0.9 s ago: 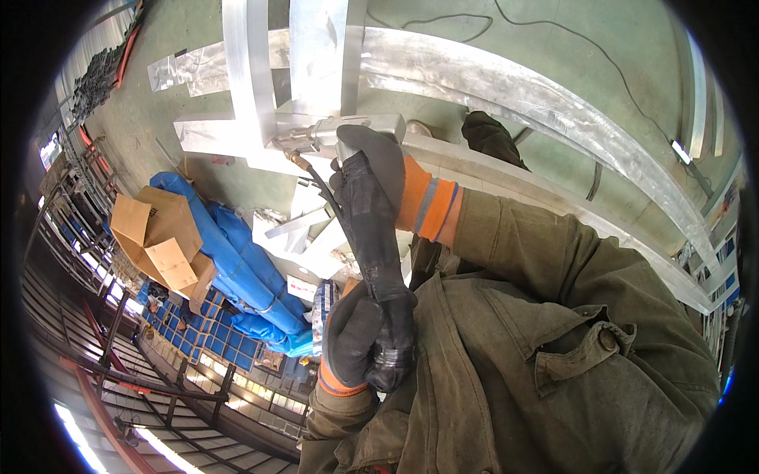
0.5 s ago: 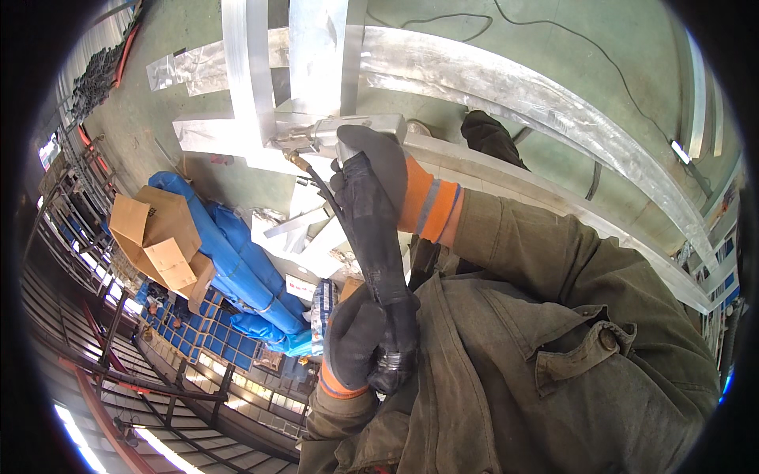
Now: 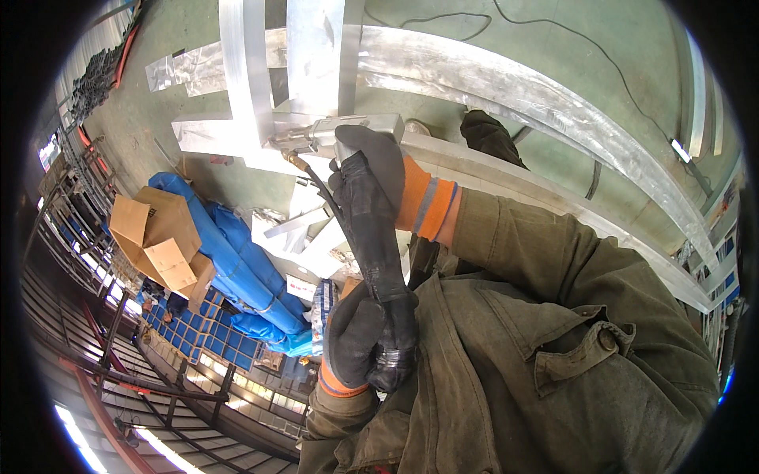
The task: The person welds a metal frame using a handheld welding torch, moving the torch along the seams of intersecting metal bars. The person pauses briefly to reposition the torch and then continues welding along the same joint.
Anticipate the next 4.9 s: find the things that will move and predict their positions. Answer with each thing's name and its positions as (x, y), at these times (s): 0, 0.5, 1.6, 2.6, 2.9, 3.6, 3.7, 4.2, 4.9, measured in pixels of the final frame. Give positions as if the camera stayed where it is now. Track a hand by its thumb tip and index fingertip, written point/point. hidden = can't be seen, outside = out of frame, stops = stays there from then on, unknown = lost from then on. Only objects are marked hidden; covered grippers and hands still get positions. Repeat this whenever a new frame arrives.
left hand: (370, 307)/(401, 291) (372, 305)/(404, 293) (361, 297)/(394, 290) (349, 294)/(381, 285) (354, 295)/(385, 285) (362, 293)/(394, 288) (363, 294)/(395, 288) (384, 306)/(401, 295) (363, 296)/(393, 291)

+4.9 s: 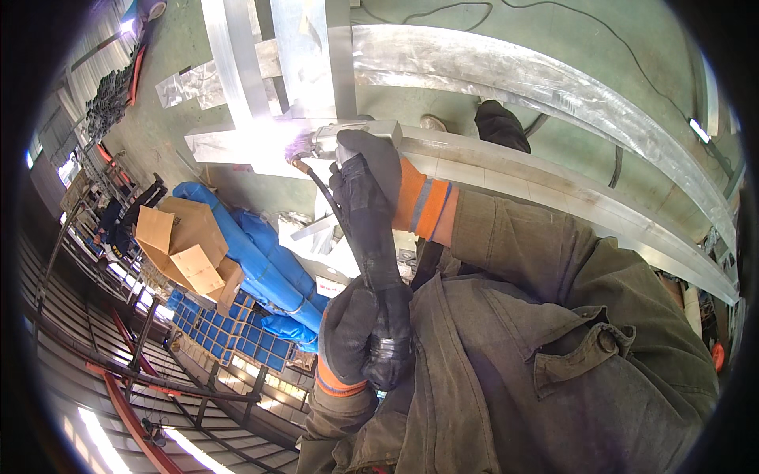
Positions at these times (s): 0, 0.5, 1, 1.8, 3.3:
left hand: (355, 293)/(391, 288) (370, 301)/(395, 292) (372, 301)/(397, 292) (361, 294)/(398, 290) (390, 289)/(412, 286)

